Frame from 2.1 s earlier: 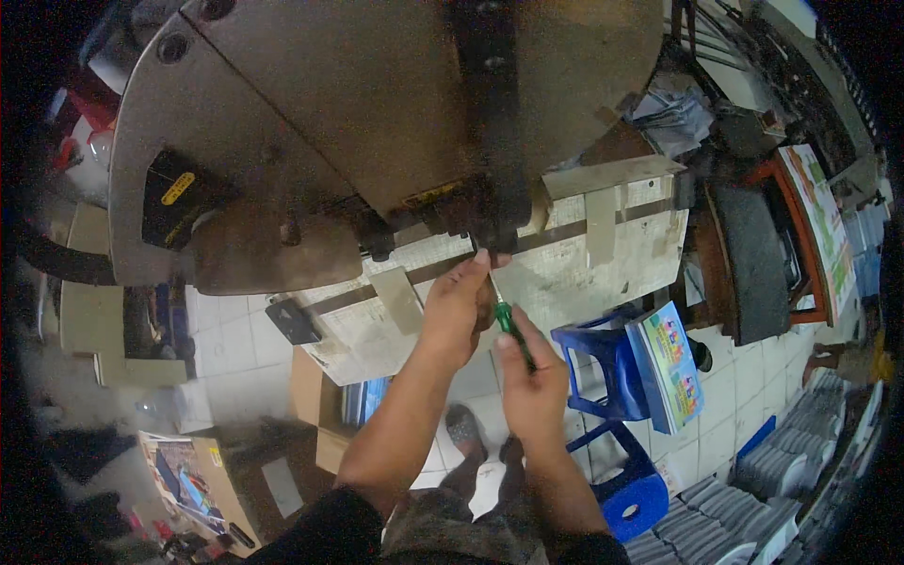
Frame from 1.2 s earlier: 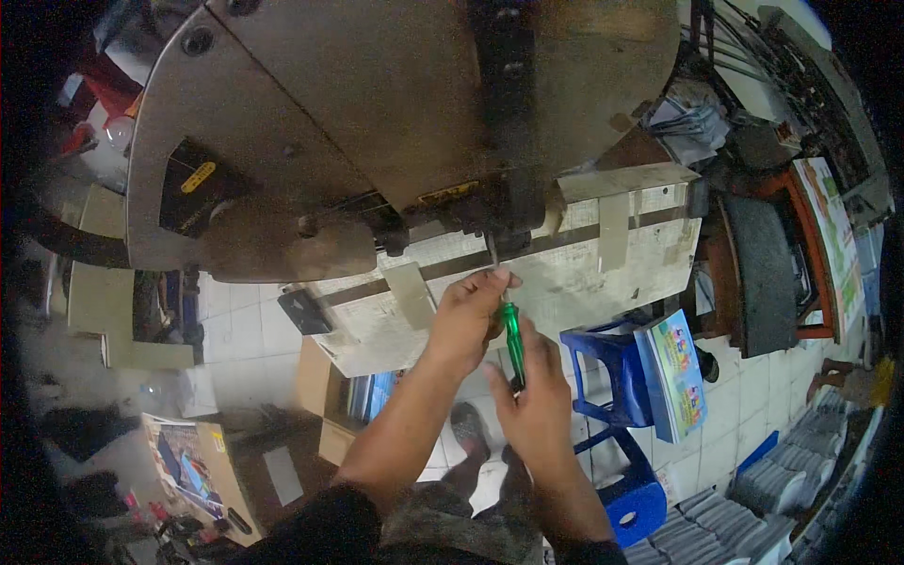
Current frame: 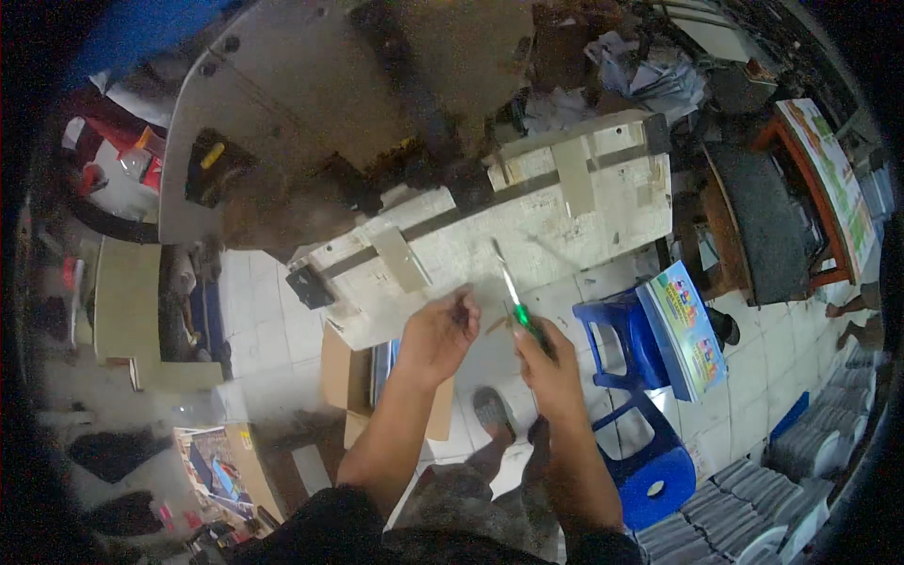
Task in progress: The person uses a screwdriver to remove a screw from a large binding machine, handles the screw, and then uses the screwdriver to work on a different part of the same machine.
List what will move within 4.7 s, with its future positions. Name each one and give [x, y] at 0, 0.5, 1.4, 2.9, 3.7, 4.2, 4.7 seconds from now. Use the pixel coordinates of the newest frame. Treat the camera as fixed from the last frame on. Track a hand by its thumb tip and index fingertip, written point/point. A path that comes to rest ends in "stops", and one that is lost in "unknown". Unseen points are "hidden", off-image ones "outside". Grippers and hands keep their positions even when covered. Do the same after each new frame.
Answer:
green-handled screwdriver: [518, 308] [580, 405] [548, 339] [613, 363] [618, 358] [524, 276] [497, 252]
small metal screw: [459, 308] [471, 289] [498, 247] hidden hidden hidden hidden
left hand: [450, 289]/[466, 287] [473, 339]/[492, 341] [484, 246]/[496, 246] [476, 194]/[474, 186] [474, 192]/[466, 188] [476, 191]/[471, 183] [472, 190]/[466, 180]
right hand: [518, 330]/[515, 322] [574, 422]/[573, 414] [537, 372]/[551, 341] [607, 389]/[614, 375] [612, 381]/[617, 364] [524, 304]/[528, 281] [498, 277]/[498, 263]

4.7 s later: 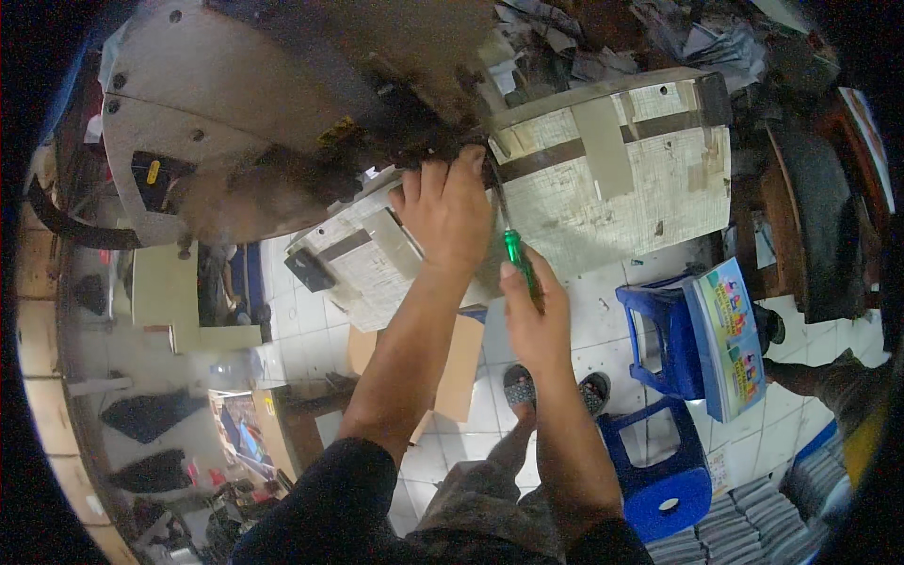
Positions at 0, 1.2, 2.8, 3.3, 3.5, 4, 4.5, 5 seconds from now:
left hand: [478, 164]/[472, 152] [472, 158]/[467, 145] [470, 164]/[464, 153] [481, 188]/[475, 168] [488, 187]/[481, 163] [502, 189]/[488, 161] [510, 189]/[502, 167] [507, 187]/[496, 165]
right hand: [506, 268]/[512, 249] [502, 258]/[484, 245] [509, 257]/[482, 263] [496, 267]/[518, 235] [500, 274]/[530, 235] [497, 274]/[529, 232] [498, 277]/[530, 230] [510, 283]/[537, 231]

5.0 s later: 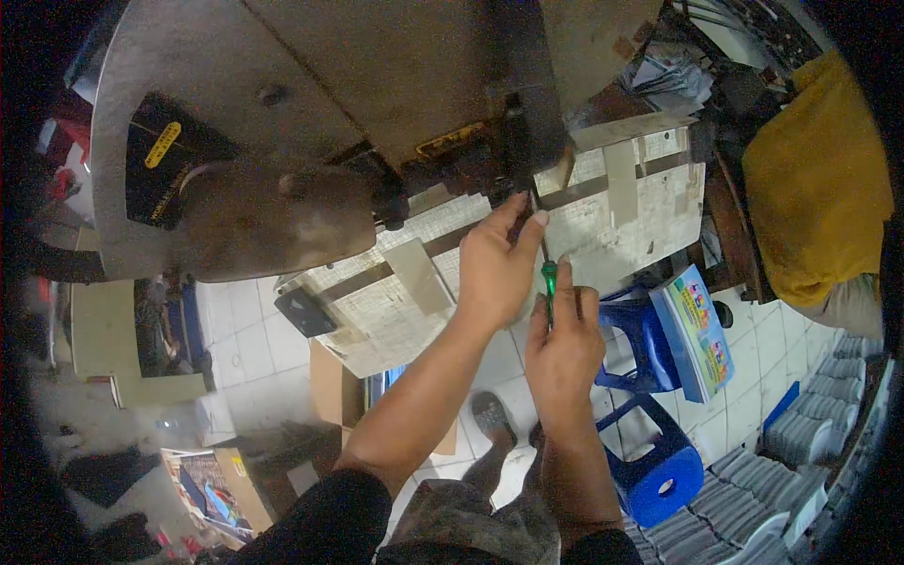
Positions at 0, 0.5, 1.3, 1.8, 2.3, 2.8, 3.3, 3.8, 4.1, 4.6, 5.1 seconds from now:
green-handled screwdriver: [548, 268] [549, 269] [541, 269] [543, 269] [541, 270] [558, 263] [607, 326] [649, 421] [575, 447] [583, 437] [573, 438]
small metal screw: hidden hidden hidden hidden hidden hidden hidden hidden [492, 355] [514, 320] [516, 316]
left hand: [541, 217]/[519, 196] [532, 220]/[521, 205] [538, 222]/[540, 208] [531, 212]/[518, 192] [531, 214]/[519, 194] [533, 205]/[535, 196] [487, 250]/[489, 232] [461, 375]/[459, 362] [508, 355]/[501, 350] [515, 323]/[510, 318] [502, 326]/[500, 327]
right hand: [540, 308]/[567, 258] [540, 293]/[566, 263] [538, 314]/[558, 269] [538, 312]/[555, 270] [529, 306]/[552, 271] [553, 311]/[563, 284] [604, 361]/[610, 342] [637, 439]/[651, 424] [566, 453]/[569, 454] [573, 438]/[580, 426] [566, 438]/[571, 422]

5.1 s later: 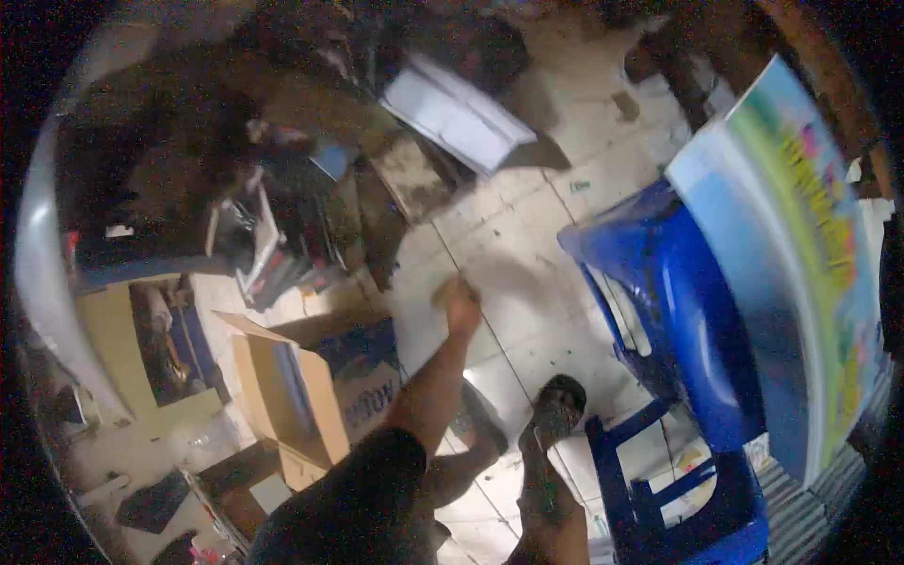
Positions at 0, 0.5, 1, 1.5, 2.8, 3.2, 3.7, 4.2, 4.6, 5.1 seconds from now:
green-handled screwdriver: [544, 499] [544, 493] [561, 498] [558, 493] [456, 536] [52, 284] [56, 265] [40, 276] hidden [36, 279]
small metal screw: [454, 276] [344, 287] [55, 321] hidden hidden hidden hidden hidden hidden hidden
left hand: [472, 285]/[472, 287] [406, 421]/[417, 414] [54, 339]/[59, 313] unknown
right hand: [524, 502]/[549, 464] [521, 507]/[541, 504] [540, 522]/[565, 514] [538, 515]/[568, 504] outside/[469, 546] [53, 371]/[69, 287] [51, 344]/[72, 264] unknown

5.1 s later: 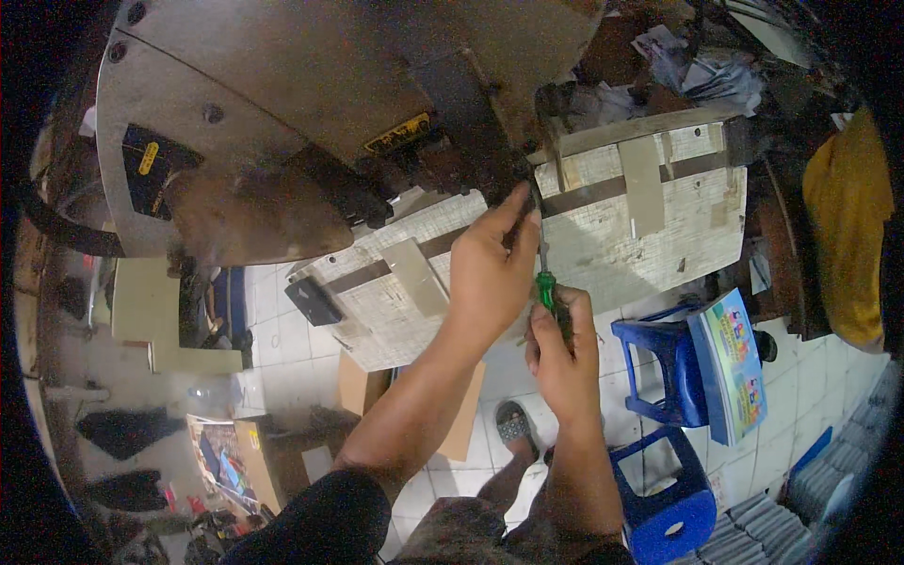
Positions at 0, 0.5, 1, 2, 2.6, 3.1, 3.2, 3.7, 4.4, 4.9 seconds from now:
green-handled screwdriver: [545, 280] [545, 280] [557, 280] [555, 278] [557, 277] [558, 276] [556, 273] [567, 274] stops
left hand: [531, 217]/[518, 192] [528, 221]/[518, 192] [541, 232]/[551, 227] [534, 208]/[536, 194] [537, 209]/[545, 197] [535, 208]/[543, 194] [535, 207]/[544, 195] [539, 213]/[547, 202] [554, 229]/[571, 228] [552, 226]/[563, 223]
right hand: [540, 308]/[542, 296] [538, 308]/[544, 299] [578, 295]/[557, 303] [544, 330]/[569, 289] [548, 323]/[567, 292] [546, 324]/[567, 292] [546, 326]/[565, 293] [574, 304]/[573, 296] [580, 318]/[580, 300] [582, 320]/[588, 297]

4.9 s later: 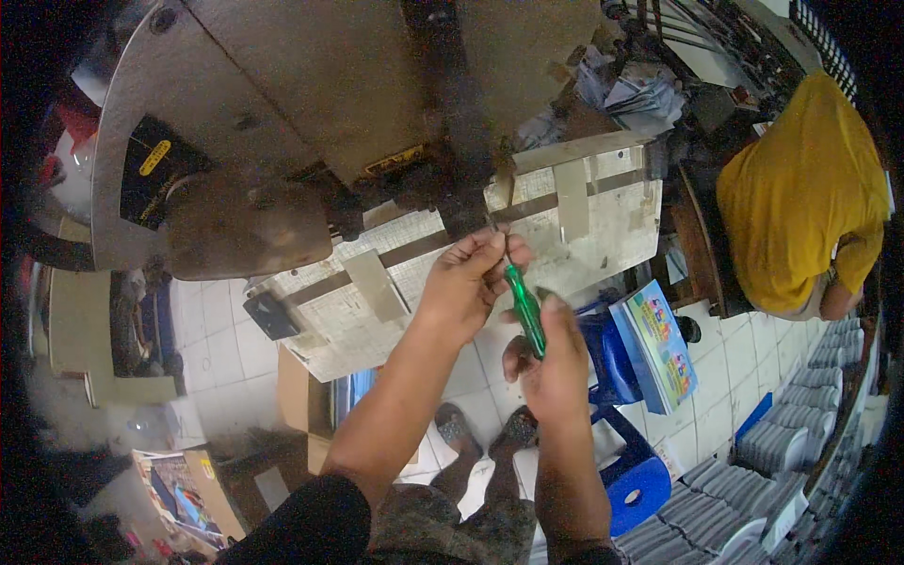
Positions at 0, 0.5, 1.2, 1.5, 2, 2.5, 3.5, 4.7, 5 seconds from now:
green-handled screwdriver: [514, 278] [518, 279] [516, 274] [512, 273] [513, 275] [502, 281] [494, 275] hidden hidden
blue plastic stool: [627, 470] [627, 470] [627, 470] [627, 470] [627, 470] [627, 470] [627, 470] [592, 475] [577, 471]
left hand: [498, 235]/[505, 233] [494, 232]/[503, 230] [504, 237]/[512, 231] [496, 232]/[505, 227] [497, 244]/[507, 243] [482, 243]/[493, 238] [480, 240]/[481, 235] [288, 489]/[296, 493] [263, 447]/[270, 452]
right hand: [529, 312]/[529, 293] [532, 310]/[560, 286] [540, 303]/[538, 290] [528, 312]/[530, 290] [527, 306]/[520, 293] [512, 316]/[520, 284] [502, 299]/[504, 290] [635, 475]/[644, 467] [592, 472]/[612, 465]

